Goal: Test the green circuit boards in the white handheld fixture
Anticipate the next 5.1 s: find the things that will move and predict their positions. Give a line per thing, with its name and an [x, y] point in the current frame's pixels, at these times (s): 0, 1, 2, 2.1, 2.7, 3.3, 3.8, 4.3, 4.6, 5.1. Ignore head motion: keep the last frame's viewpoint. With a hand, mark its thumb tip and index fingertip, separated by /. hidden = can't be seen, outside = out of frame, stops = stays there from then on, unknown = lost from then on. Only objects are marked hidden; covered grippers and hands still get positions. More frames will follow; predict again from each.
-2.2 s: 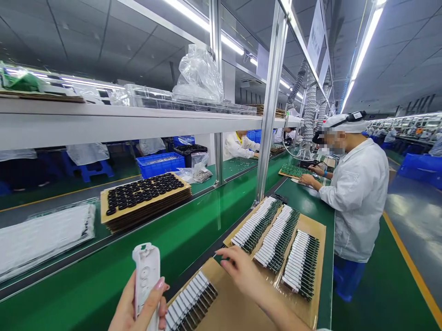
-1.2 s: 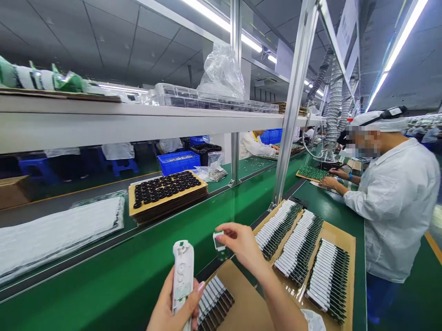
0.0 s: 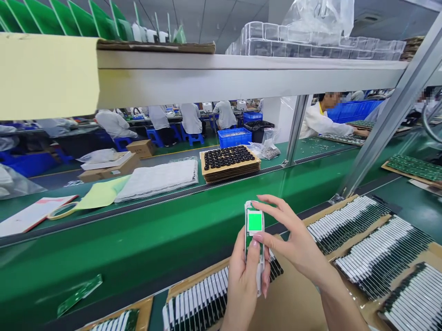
white handheld test fixture: [254, 248] [260, 250] [248, 247] [247, 246] [252, 247] [251, 244] [257, 248] [257, 249] [259, 249] [239, 241]
green circuit board with display: [255, 230] [261, 231] outside stops
green circuit board with display: hidden hidden [280, 261] [280, 259] [254, 237] [251, 232] [261, 228] [262, 228] [264, 234] outside
left hand: [258, 236]/[260, 226] [264, 240]/[264, 224] [266, 249]/[251, 223] [266, 251]/[251, 222] [267, 243]/[255, 220] [256, 236]/[255, 221] [261, 237]/[260, 230] [263, 237]/[262, 234] [265, 238]/[264, 228] [252, 240]/[250, 231]
right hand: [258, 233]/[252, 206] [265, 235]/[262, 212] [271, 239]/[264, 234] [272, 240]/[265, 236] [260, 220]/[258, 209] [254, 227]/[253, 206] [260, 234]/[258, 206] [261, 236]/[259, 207] [263, 234]/[261, 210] [290, 312]/[285, 308]

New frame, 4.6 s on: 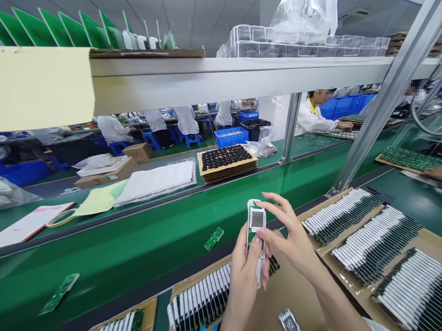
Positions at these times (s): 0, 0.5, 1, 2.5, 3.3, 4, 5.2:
white handheld test fixture: [256, 244] [237, 237] [219, 237] [233, 239] [242, 244] [246, 245] [254, 243]
green circuit board with display: [256, 226] outside outside [276, 319] stops
green circuit board with display: [214, 238] [214, 238] [214, 238] [232, 229] [233, 225] [238, 222] [273, 236]
left hand: [261, 232]/[261, 224] [250, 235]/[248, 227] [229, 231]/[232, 231] [246, 233]/[240, 216] [246, 233]/[251, 228] [249, 234]/[250, 226] [267, 245]/[254, 219]
right hand: [260, 229]/[257, 206] [288, 302]/[284, 298] [286, 311]/[280, 311] [241, 216]/[239, 211] [245, 231]/[240, 206] [248, 231]/[242, 206] [279, 224]/[276, 212]

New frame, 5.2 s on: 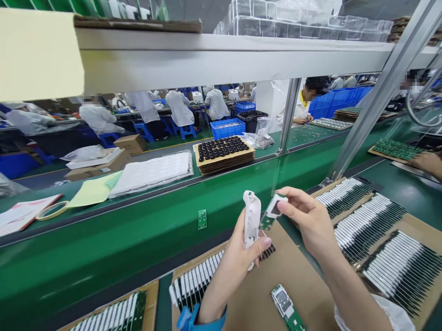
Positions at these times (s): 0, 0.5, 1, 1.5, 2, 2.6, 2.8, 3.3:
white handheld test fixture: [251, 228] [201, 225] [197, 226] [225, 219] [235, 226] [239, 229] stops
green circuit board with display: [272, 212] [285, 317] [280, 305] [276, 293] stops
green circuit board with display: [202, 219] [224, 208] [239, 200] [252, 194] [238, 214] [240, 213] stops
left hand: [264, 229]/[251, 206] [211, 215]/[215, 219] [207, 215]/[207, 212] [242, 217]/[233, 212] [243, 217]/[240, 205] [243, 219]/[243, 207] [245, 219]/[243, 208] [245, 219]/[247, 209]
right hand: [276, 209]/[273, 199] [278, 289]/[271, 282] [210, 214]/[215, 204] [252, 185]/[252, 182] [243, 201]/[243, 196] [244, 215]/[242, 192] stops

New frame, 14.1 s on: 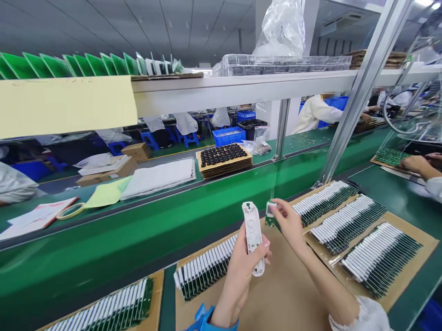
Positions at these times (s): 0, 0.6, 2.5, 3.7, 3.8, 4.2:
white handheld test fixture: [253, 238] [261, 256] hidden [243, 249] [244, 250] [250, 255]
green circuit board with display: [271, 214] [257, 239] [290, 260] [281, 292] stops
green circuit board with display: hidden hidden hidden [268, 207] [262, 217] [250, 239]
left hand: [268, 239]/[263, 225] [267, 249]/[263, 232] unknown
right hand: [273, 208]/[271, 203] [264, 230]/[259, 218] [282, 246]/[279, 244] [271, 205]/[269, 198] [269, 209]/[267, 200] [254, 230]/[250, 219]

